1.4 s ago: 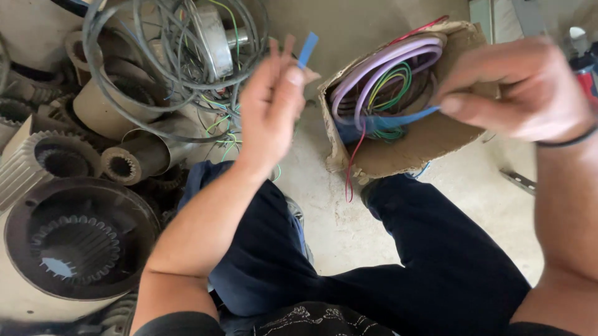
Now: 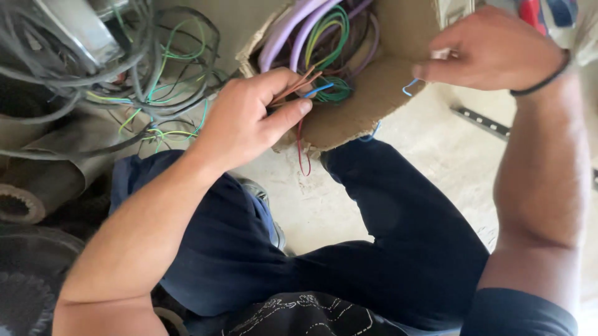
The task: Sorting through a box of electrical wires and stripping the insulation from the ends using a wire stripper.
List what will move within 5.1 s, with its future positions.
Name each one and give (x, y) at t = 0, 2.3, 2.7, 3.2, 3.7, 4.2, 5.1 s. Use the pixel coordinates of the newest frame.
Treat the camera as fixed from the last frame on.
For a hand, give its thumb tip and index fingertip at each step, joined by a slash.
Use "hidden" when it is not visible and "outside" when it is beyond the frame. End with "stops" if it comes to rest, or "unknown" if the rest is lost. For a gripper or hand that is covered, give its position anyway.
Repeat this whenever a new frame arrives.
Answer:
bunch of brown and blue wires: (301, 89) (309, 105) (346, 219) (380, 226) (356, 203) stops
short bent blue wire: (409, 88) hidden hidden hidden (481, 144) hidden hidden
tangle of orange and blue wires: hidden hidden (424, 75) (440, 92) stops
left hand: (302, 110)/(302, 99) (309, 121)/(312, 102) (343, 228)/(349, 217) (372, 235)/(373, 227) (350, 213)/(354, 204) stops

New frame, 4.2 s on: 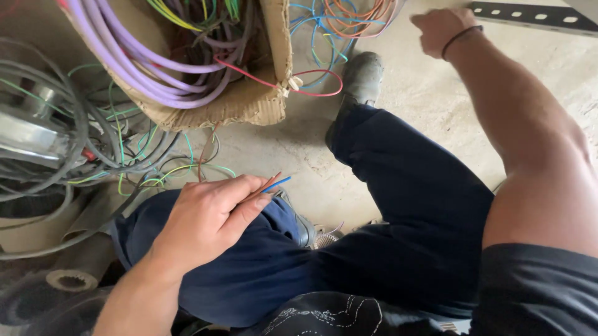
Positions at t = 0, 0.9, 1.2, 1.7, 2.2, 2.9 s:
bunch of brown and blue wires: (267, 187) (268, 189) (270, 189) (267, 177) (260, 160) (240, 164)
left hand: (265, 200)/(267, 190) (265, 202)/(265, 191) (268, 204)/(268, 191) (265, 194)/(269, 176) (258, 178)/(264, 160) (234, 182)/(247, 162)
right hand: (428, 32)/(415, 15) (429, 69)/(418, 47) (401, 58)/(406, 57) (285, 27)/(297, 27) (288, 37)/(291, 27) (322, 24)/(329, 18)

